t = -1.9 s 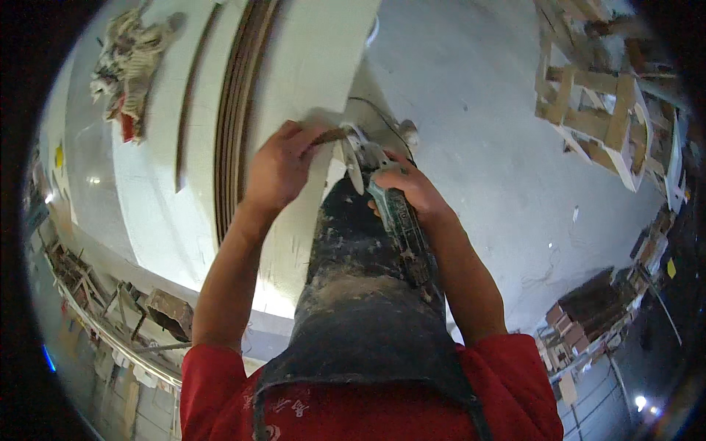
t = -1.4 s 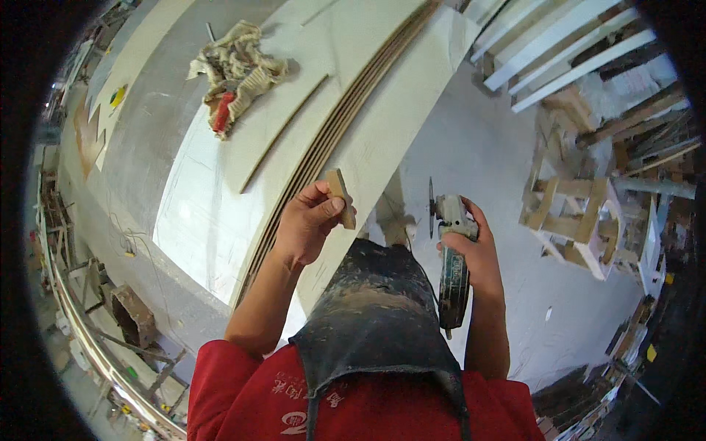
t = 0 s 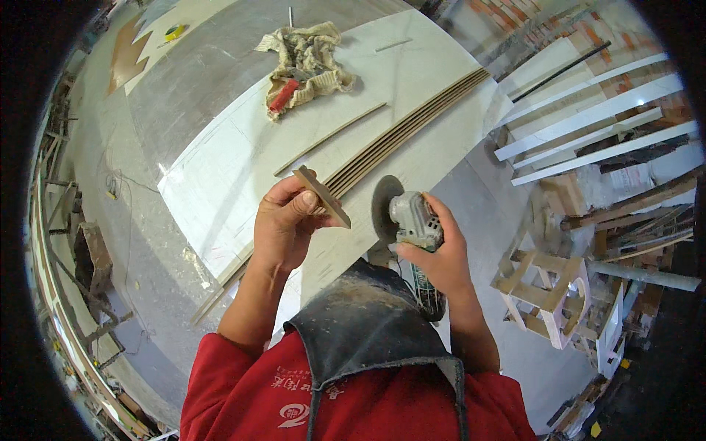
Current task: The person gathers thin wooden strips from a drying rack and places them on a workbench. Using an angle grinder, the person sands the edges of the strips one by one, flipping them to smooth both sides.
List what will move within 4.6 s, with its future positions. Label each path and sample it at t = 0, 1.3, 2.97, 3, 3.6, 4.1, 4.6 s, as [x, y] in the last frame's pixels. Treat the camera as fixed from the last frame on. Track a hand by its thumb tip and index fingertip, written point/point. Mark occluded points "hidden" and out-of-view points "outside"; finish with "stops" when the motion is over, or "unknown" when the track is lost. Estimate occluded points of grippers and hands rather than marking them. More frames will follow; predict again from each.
angle grinder: [418, 243] [400, 239] [474, 276] [474, 277] [445, 300] [388, 324] [324, 318]
short wooden strip: [323, 197] [312, 205] [244, 164] stops
medium wooden strip: [329, 137] [329, 137] [347, 184] [348, 197] [308, 272] [301, 285] [297, 285]
left hand: [311, 195]/[319, 182] [299, 204]/[297, 191] [306, 232]/[305, 226] [305, 245]/[303, 237] [283, 302]/[281, 292] [267, 316]/[264, 307] [278, 311]/[274, 304]
right hand: [401, 248]/[425, 197] [384, 252]/[395, 191] [481, 261]/[488, 235] [482, 261]/[486, 238] [456, 282]/[442, 280] [379, 314]/[388, 292] [323, 335]/[324, 296]

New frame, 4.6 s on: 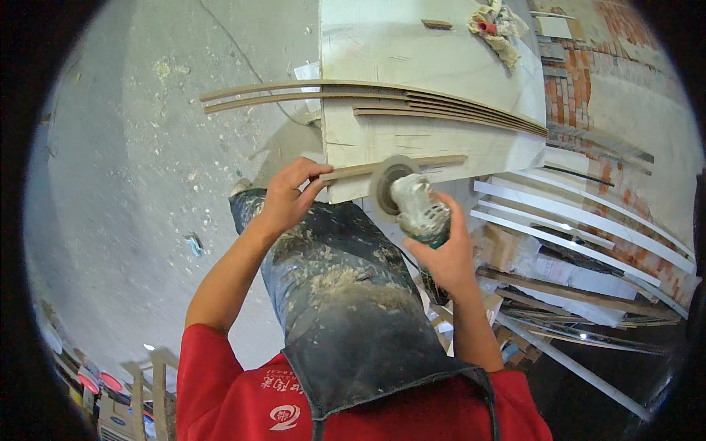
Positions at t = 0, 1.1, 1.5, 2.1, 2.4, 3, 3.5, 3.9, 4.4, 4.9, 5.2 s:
angle grinder: [422, 220] [422, 214] [459, 212] [424, 225] [378, 216] [444, 206] [472, 204] [468, 251] [471, 258] stops
medium wooden strip: [386, 165] [388, 170] [388, 170] [388, 164] [393, 161] [390, 157] [380, 158] [379, 174] [413, 123] [396, 39] [385, 41]
left hand: [323, 183]/[329, 169] [316, 184]/[323, 171] [303, 184]/[311, 173] [316, 182]/[319, 170] [327, 178]/[331, 166] [317, 178]/[319, 168] [292, 178]/[295, 169] [292, 201]/[296, 172] [323, 148]/[321, 136] [335, 38]/[338, 28] [341, 116]/[351, 104]
right hand: [408, 240]/[439, 195] [409, 230]/[435, 192] [447, 217]/[473, 196] [412, 241]/[441, 206] [373, 242]/[391, 188] [432, 216]/[459, 186] [464, 201]/[482, 190] [468, 240]/[482, 227] [475, 249]/[489, 238] [474, 255]/[486, 247] [472, 257]/[482, 249]

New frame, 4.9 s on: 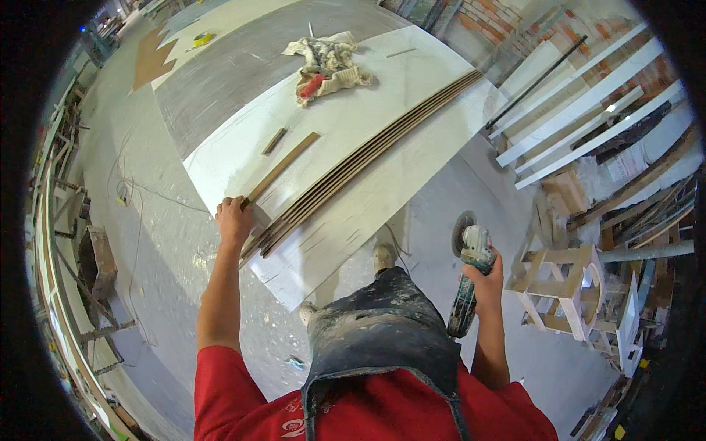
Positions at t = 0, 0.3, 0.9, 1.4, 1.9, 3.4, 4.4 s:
angle grinder: [472, 268] [475, 272] [464, 259] [464, 257] [461, 259] [453, 256] [474, 242]
medium wooden strip: [279, 168] [270, 181] stops
long wooden strip: hidden [374, 159] [378, 162] [369, 215] [355, 223] [375, 197] [361, 209]
left hand: [248, 206]/[244, 199] [283, 252]/[282, 241] [282, 265]/[281, 258] [283, 330]/[273, 326] [275, 325]/[263, 316] [267, 315]/[264, 313] [236, 340]/[236, 337]
right hand: [465, 267]/[484, 245] [467, 269]/[484, 249] [459, 258]/[471, 233] [457, 256]/[469, 229] [451, 258]/[464, 224] [442, 262]/[460, 231] [462, 247]/[481, 222]

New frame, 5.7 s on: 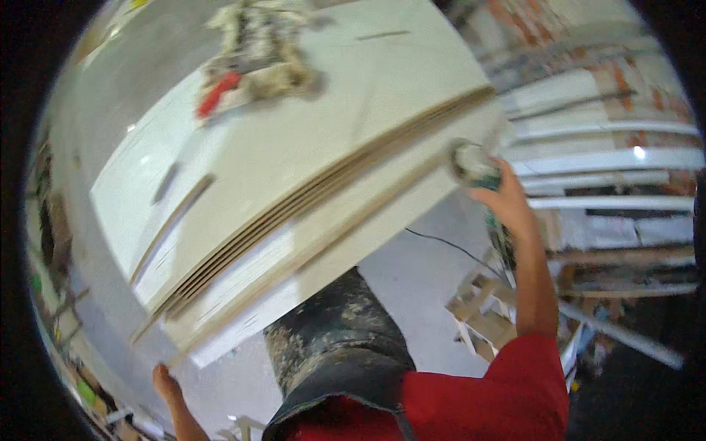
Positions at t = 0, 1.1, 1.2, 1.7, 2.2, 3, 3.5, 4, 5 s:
angle grinder: [484, 184] [442, 332] [442, 336] [442, 332] [433, 326] [419, 320] [386, 336] [376, 336] [386, 327]
long wooden strip: [320, 243] [194, 87] [187, 74] [165, 82] [146, 145] stops
long wooden strip: hidden hidden hidden hidden [290, 217] [289, 256] [271, 279] stops
left hand: [164, 362]/[167, 363] [124, 262]/[122, 268] [125, 243]/[123, 249] [127, 221]/[126, 231] [169, 284]/[163, 277] [198, 339]/[194, 332] [194, 354]/[189, 347] [191, 350]/[190, 344] [188, 354]/[174, 344]
right hand: [479, 194]/[495, 160] [446, 324]/[473, 304] [446, 326]/[469, 309] [439, 326]/[470, 303] [429, 313]/[449, 290] [410, 313]/[429, 283] [372, 331]/[389, 295] [361, 332]/[376, 297] [366, 327]/[387, 290]

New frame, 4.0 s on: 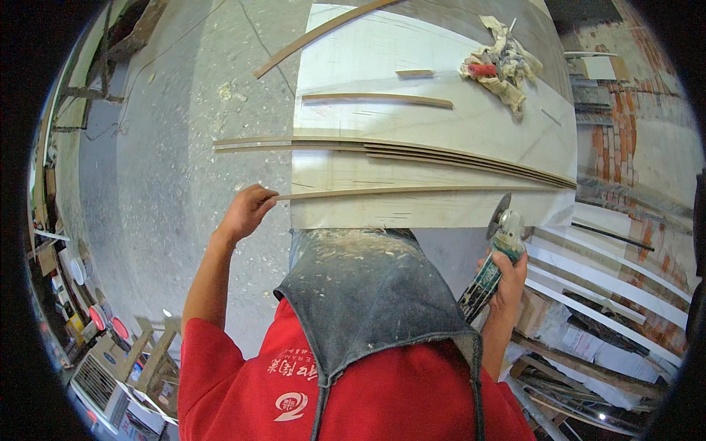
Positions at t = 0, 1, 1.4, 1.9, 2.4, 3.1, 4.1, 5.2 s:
angle grinder: [496, 262] [489, 267] [484, 262] [483, 271] [496, 270] [494, 277] [489, 267] [506, 264]
long wooden strip: [425, 190] [418, 192] [438, 187] [432, 187] [442, 172] [437, 114] stops
long wooden strip: hidden hidden hidden hidden hidden [481, 163] [476, 178] [424, 191]
left hand: [272, 202]/[274, 197] [252, 207]/[249, 186] [257, 189]/[261, 183] [265, 192]/[267, 186] [285, 174]/[266, 175] [305, 115]/[293, 111] [342, 180]/[348, 172] [230, 203]/[232, 197]
right hand: [498, 251]/[508, 239] [484, 258]/[498, 245] [478, 259]/[497, 245] [482, 266]/[497, 258] [497, 265]/[511, 257] [497, 271]/[509, 265] [487, 264]/[503, 254] [501, 259]/[518, 252]

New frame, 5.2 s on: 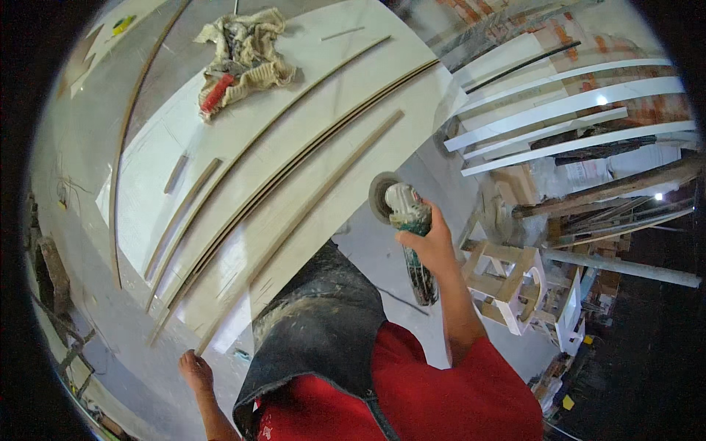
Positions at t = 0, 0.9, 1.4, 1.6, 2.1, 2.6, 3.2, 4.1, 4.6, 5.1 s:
angle grinder: [411, 229] [407, 167] [438, 145] [444, 150] [422, 222] [382, 273] [291, 291] [249, 323] [295, 274] [366, 210]
long wooden strip: [289, 229] [304, 237] [302, 242] [297, 245] [273, 240] [239, 277] [271, 243] stops
left hand: [197, 356]/[194, 352] [187, 370]/[187, 372] [187, 371]/[187, 373] [192, 371]/[191, 375] [210, 346]/[202, 348] [198, 347]/[189, 340] [228, 319]/[221, 311] [229, 309]/[221, 301] stops
right hand: [397, 235]/[418, 202] [404, 180]/[410, 147] [429, 146]/[441, 126] [435, 146]/[447, 133] [413, 213]/[419, 191] [371, 270]/[376, 237] [293, 315]/[286, 264] [264, 340]/[239, 302] [301, 293]/[288, 250] [357, 226]/[371, 189]

